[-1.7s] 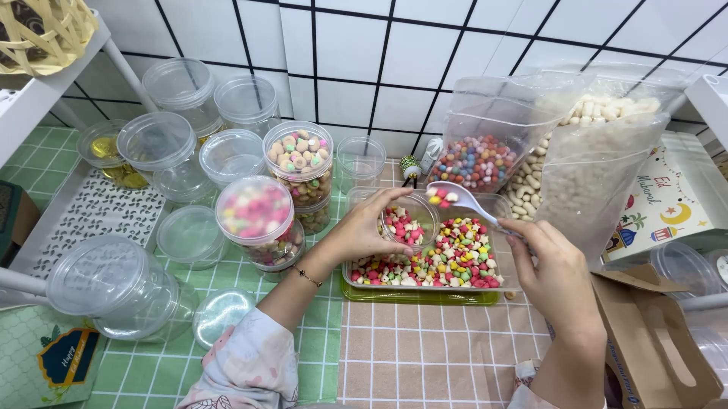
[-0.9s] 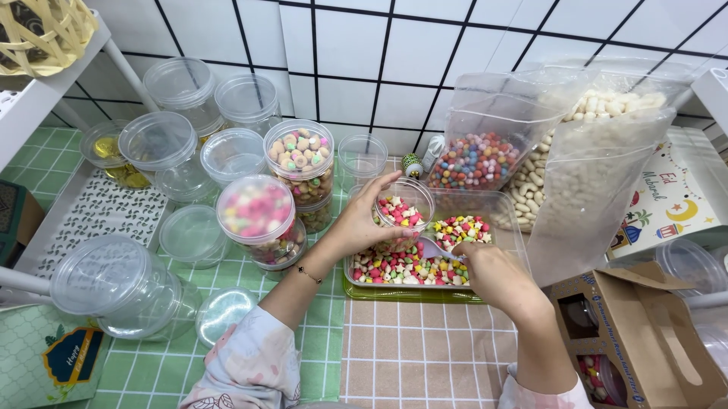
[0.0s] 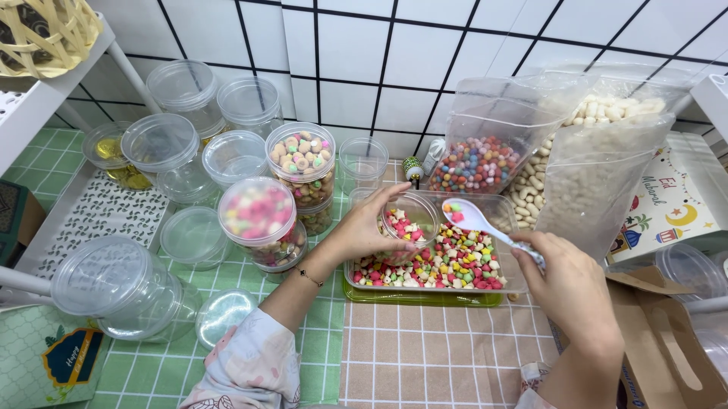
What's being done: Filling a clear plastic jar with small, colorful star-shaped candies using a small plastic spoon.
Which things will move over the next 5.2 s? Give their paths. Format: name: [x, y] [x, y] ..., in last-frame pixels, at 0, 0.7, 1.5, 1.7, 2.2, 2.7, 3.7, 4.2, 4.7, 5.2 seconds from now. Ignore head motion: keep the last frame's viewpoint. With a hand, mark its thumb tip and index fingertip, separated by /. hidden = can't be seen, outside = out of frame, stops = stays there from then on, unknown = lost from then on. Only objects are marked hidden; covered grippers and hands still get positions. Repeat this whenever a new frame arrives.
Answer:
small lilac plastic spoon: [485, 226] [468, 247] [481, 232] [474, 211] [477, 235] [444, 255] [473, 207] [453, 258] [442, 260] [453, 255]
left hand: [415, 254]/[411, 184] [413, 248]/[406, 179] [415, 250]/[407, 184] [415, 247]/[408, 181] [412, 232]/[401, 176] [413, 229]/[402, 177] [414, 248]/[407, 184] [412, 240]/[402, 176] [413, 236]/[401, 175] [411, 233]/[399, 175]
right hand: [517, 253]/[514, 241] [497, 264]/[483, 255] [516, 254]/[509, 244] [512, 243]/[503, 227] [519, 262]/[494, 244] [467, 267]/[461, 259] [512, 241]/[497, 222] [487, 267]/[468, 262] [467, 269]/[458, 262] [482, 267]/[474, 259]

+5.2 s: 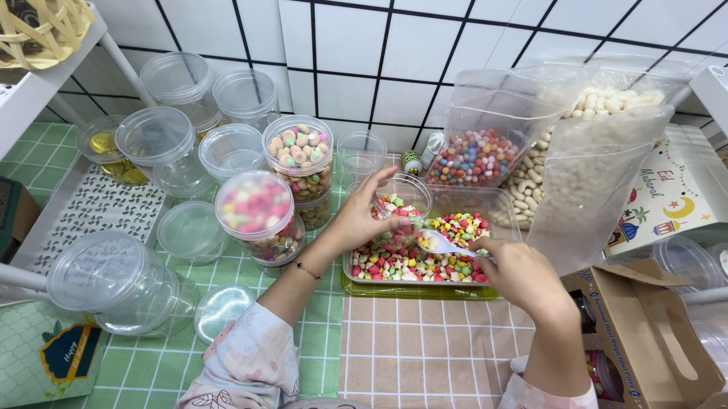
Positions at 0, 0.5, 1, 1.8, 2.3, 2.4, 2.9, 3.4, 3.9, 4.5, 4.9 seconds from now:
small clear plastic jar: [399, 210] [407, 225] [403, 218] [395, 210] [401, 229] [400, 231] [398, 219] [398, 216] [397, 215] [396, 215] [401, 226]
small lilac plastic spoon: [452, 249] [477, 215] [469, 215] [446, 252] [470, 217] [469, 209] [469, 213] [440, 252] [434, 257] [455, 258] [475, 208]
left hand: [409, 227]/[397, 168] [415, 247]/[411, 179] [408, 251]/[412, 180] [410, 236]/[390, 163] [413, 242]/[394, 181] [412, 245]/[396, 184] [412, 238]/[401, 184] [411, 234]/[403, 184] [411, 234]/[402, 184] [410, 233]/[401, 182] [410, 244]/[407, 181]
right hand: [481, 261]/[473, 252] [507, 238]/[503, 228] [506, 243]/[489, 231] [474, 264]/[464, 256] [493, 238]/[488, 227] [491, 232]/[487, 221] [499, 235]/[487, 224] [469, 259]/[458, 254] [460, 267]/[450, 259] [488, 265]/[479, 259] [505, 237]/[495, 221]

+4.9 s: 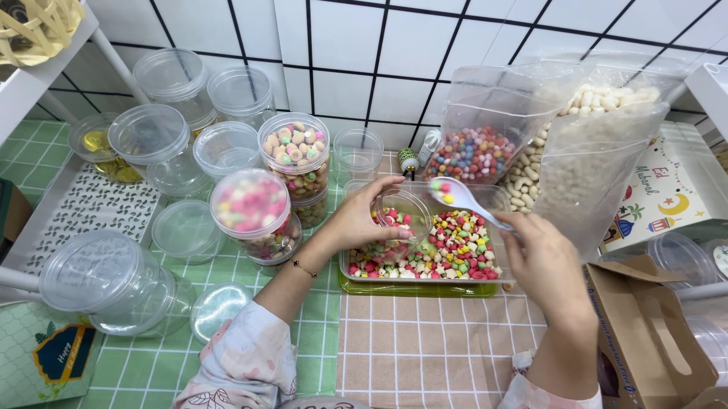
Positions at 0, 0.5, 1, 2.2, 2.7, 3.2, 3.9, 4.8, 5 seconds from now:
small clear plastic jar: [398, 224] [398, 214] [396, 212] [398, 219] [397, 219] [397, 218] [396, 216] [395, 209] [395, 210]
small lilac plastic spoon: [472, 206] [451, 233] [434, 251] [468, 210] [440, 207] [481, 191] [468, 239] [455, 229] [476, 218]
right hand: [501, 234]/[492, 218] [482, 246]/[467, 238] [464, 257]/[448, 254] [494, 238]/[489, 221] [471, 236]/[461, 220] [515, 226]/[503, 211] [497, 243]/[496, 240] [479, 237]/[471, 227] [493, 229]/[486, 223]

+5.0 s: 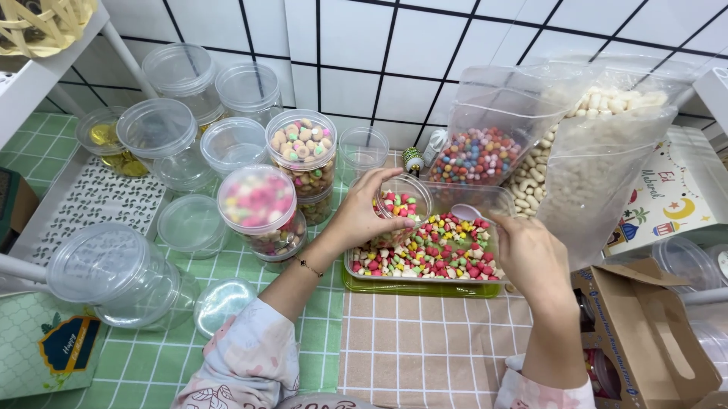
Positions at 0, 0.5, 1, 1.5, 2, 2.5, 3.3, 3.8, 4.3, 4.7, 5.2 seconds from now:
small lilac plastic spoon: [481, 219] [457, 229] [483, 215] [486, 203] [453, 234] [462, 234] [454, 237] [469, 204] [474, 242] [455, 244] [450, 245]
left hand: [414, 229]/[402, 171] [417, 232]/[407, 178] [415, 232]/[408, 179] [412, 229]/[406, 173] [415, 235]/[410, 180] [414, 235]/[410, 180] [414, 236]/[410, 182] [414, 238]/[409, 180] [417, 239]/[407, 202] [418, 249]/[412, 191] [416, 233]/[407, 176]
right hand: [498, 231]/[491, 224] [481, 246]/[479, 236] [517, 236]/[518, 230] [531, 234]/[517, 214] [480, 251]/[474, 239] [496, 253]/[491, 241] [487, 255]/[481, 245] [502, 233]/[500, 218] [512, 254]/[504, 245] [491, 259]/[482, 249] [484, 258]/[478, 249]

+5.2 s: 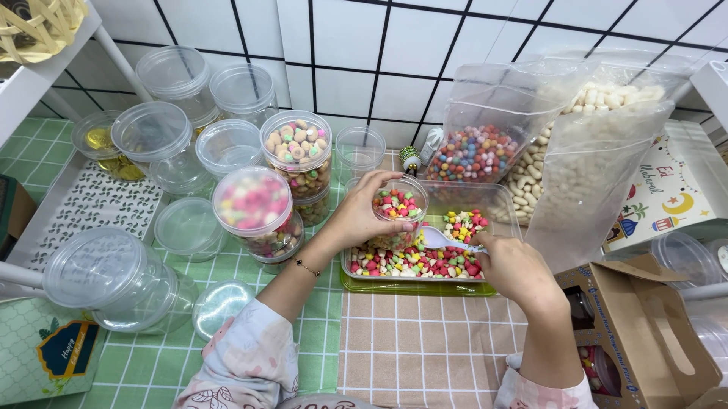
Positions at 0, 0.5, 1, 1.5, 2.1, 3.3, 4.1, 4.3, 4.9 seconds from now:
small clear plastic jar: [398, 210] [397, 207] [398, 227] [397, 213] [398, 211] [403, 225] [396, 205] [397, 205] [405, 222]
small lilac plastic spoon: [448, 243] [445, 243] [471, 215] [470, 208] [449, 240] [449, 189] [461, 241] [469, 235] [443, 193]
left hand: [413, 232]/[403, 175] [413, 230]/[401, 174] [415, 247]/[408, 183] [415, 237]/[402, 170] [412, 236]/[402, 171] [409, 242]/[398, 163] [411, 231]/[394, 159] [410, 231]/[394, 160] [415, 250]/[405, 171]
right hand: [482, 256]/[476, 247] [479, 256]/[470, 247] [506, 238]/[501, 226] [509, 231]/[498, 219] [482, 253]/[473, 244] [487, 220]/[480, 206] [493, 256]/[485, 246] [507, 253]/[500, 241] [483, 225]/[475, 210]

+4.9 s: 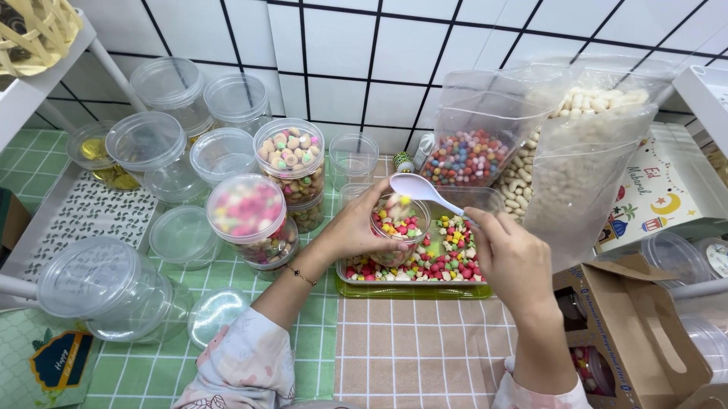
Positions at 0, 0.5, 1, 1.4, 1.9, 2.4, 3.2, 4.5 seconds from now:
small clear plastic jar: [398, 227] [391, 213] [391, 211] [390, 210] [392, 216] [392, 215] [395, 217] [397, 222]
small lilac plastic spoon: [436, 198] [466, 231] [438, 247] [442, 242] [468, 210] [475, 183] [476, 234] [492, 246]
left hand: [408, 255]/[397, 177] [407, 240]/[385, 163] [407, 236]/[381, 161] [408, 235]/[382, 160] [408, 243]/[388, 166] [408, 243]/[387, 166] [410, 246]/[402, 182] [410, 248]/[386, 186]
right hand: [475, 229]/[467, 215] [495, 250]/[488, 239] [465, 260]/[459, 249] [475, 258]/[469, 249] [499, 239]/[496, 224] [507, 220]/[507, 205] [495, 244]/[488, 237] [490, 264]/[484, 269]

